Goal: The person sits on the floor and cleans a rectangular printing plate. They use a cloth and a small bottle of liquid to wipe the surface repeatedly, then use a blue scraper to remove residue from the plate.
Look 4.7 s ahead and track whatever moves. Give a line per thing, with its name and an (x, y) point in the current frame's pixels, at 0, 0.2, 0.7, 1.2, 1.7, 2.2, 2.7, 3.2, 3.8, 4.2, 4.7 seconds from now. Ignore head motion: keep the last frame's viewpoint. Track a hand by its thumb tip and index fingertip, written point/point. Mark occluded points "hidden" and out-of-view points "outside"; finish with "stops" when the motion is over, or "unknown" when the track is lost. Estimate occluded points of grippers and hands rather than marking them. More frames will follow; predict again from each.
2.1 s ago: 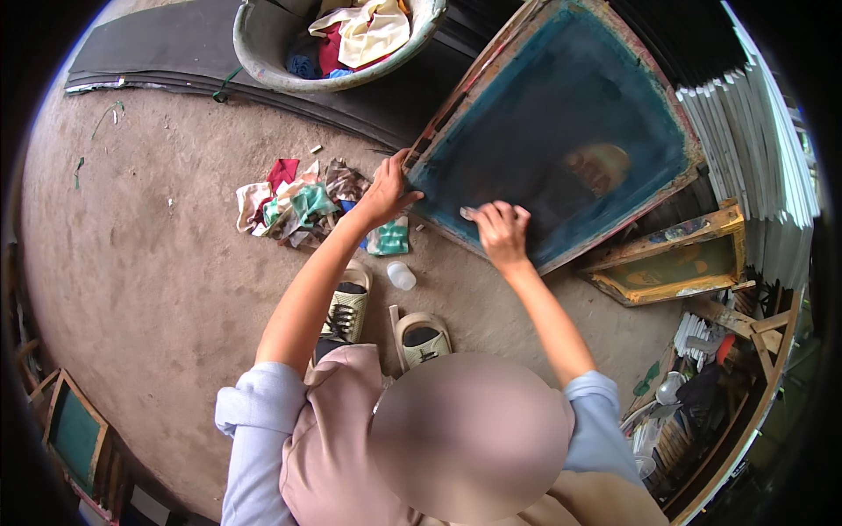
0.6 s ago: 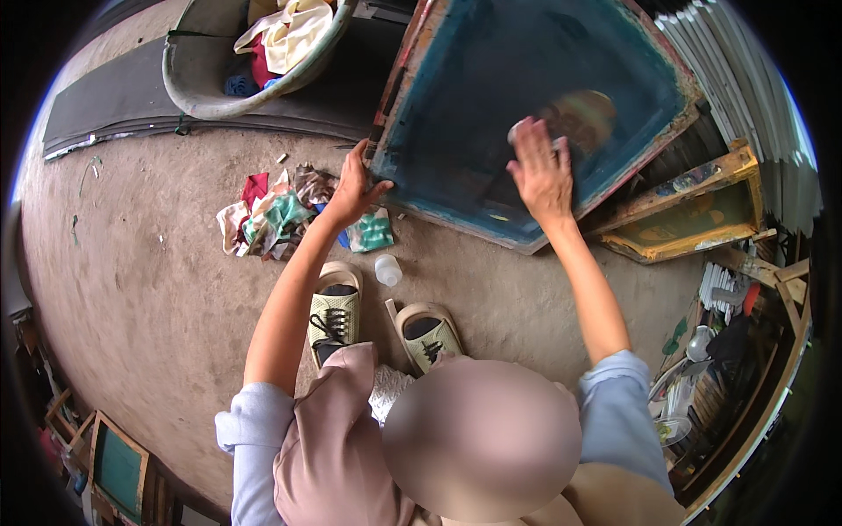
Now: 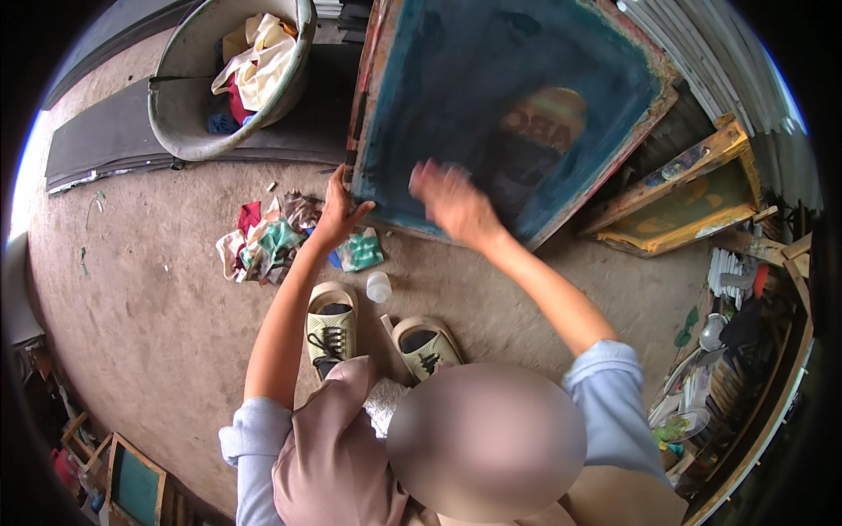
small stained wiping rag: (421, 180) (459, 107) (420, 90) (432, 15) (436, 18) (426, 61) (423, 223) (418, 236) (411, 253) stops
blue-handled utility knife: (333, 256) (333, 256) (333, 256) (333, 256) (333, 256) (333, 256) (333, 256) (333, 256) (349, 251) (389, 131) (326, 87)
left hand: (373, 205)/(343, 165) (368, 208)/(338, 167) (372, 206)/(342, 165) (374, 204)/(346, 164) (372, 204)/(346, 164) (375, 203)/(348, 164) (335, 221)/(335, 189) (298, 279)/(297, 265) (238, 278)/(239, 265) (172, 182)/(175, 168) (286, 85)/(273, 86)
right hand: (429, 211)/(417, 175) (470, 142)/(460, 98) (436, 128)/(417, 87) (442, 56)/(431, 8) (444, 60)/(433, 13) (442, 97)/(422, 54) (428, 249)/(405, 231) (336, 244)/(336, 225) (325, 231)/(335, 232) (370, 108)/(366, 100) (316, 70)/(317, 78)

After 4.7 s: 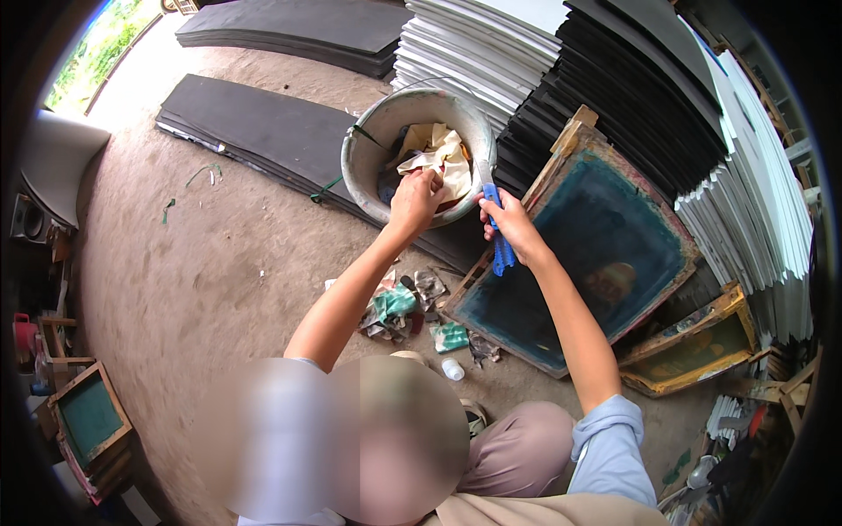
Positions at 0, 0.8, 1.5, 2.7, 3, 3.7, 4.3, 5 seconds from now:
blue-handled utility knife: (496, 221) (545, 321) (568, 368) (579, 337) (521, 364) (523, 358) (500, 329) (512, 319)
cream fabric scrap: (443, 160) (426, 298) (494, 353) (474, 354) (460, 334) (469, 333) (464, 335) (453, 332)
left hand: (448, 193)/(436, 186) (462, 247)/(482, 231) (501, 327)/(525, 269) (489, 327)/(508, 316) (476, 308)/(498, 292) (472, 307)/(506, 288) (467, 311)/(498, 294) (447, 310)/(485, 293)
right hand: (481, 198)/(476, 202) (538, 245)/(524, 259) (541, 344)/(537, 316) (557, 332)/(559, 323) (512, 364)/(522, 354) (514, 356)/(525, 347) (498, 341)/(503, 327) (475, 344)/(478, 334)

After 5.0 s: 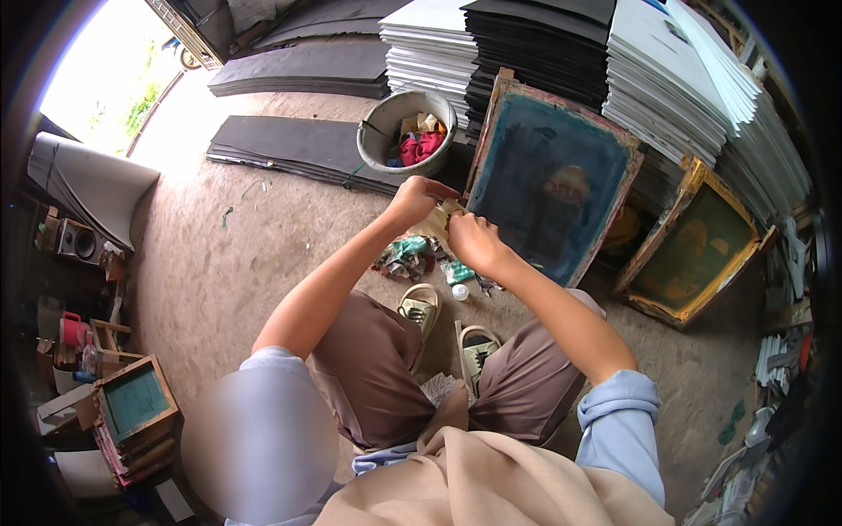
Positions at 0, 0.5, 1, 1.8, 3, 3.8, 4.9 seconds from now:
blue-handled utility knife: (481, 212) (493, 218) (463, 210) (492, 166) hidden hidden hidden
cream fabric scrap: (435, 224) (423, 197) (427, 220) (454, 210) (435, 203) (436, 188) (447, 203)
left hand: (428, 207)/(455, 195) (405, 174)/(421, 157) (446, 182)/(441, 166) (462, 190)/(455, 176) (434, 186)/(459, 165) (426, 173)/(450, 149) (441, 180)/(470, 168)
right hand: (453, 230)/(458, 227) (496, 225)/(502, 229) (438, 206)/(444, 199) (467, 187)/(485, 179) (469, 207)/(468, 197) (467, 200)/(469, 192) (453, 200)/(460, 193)

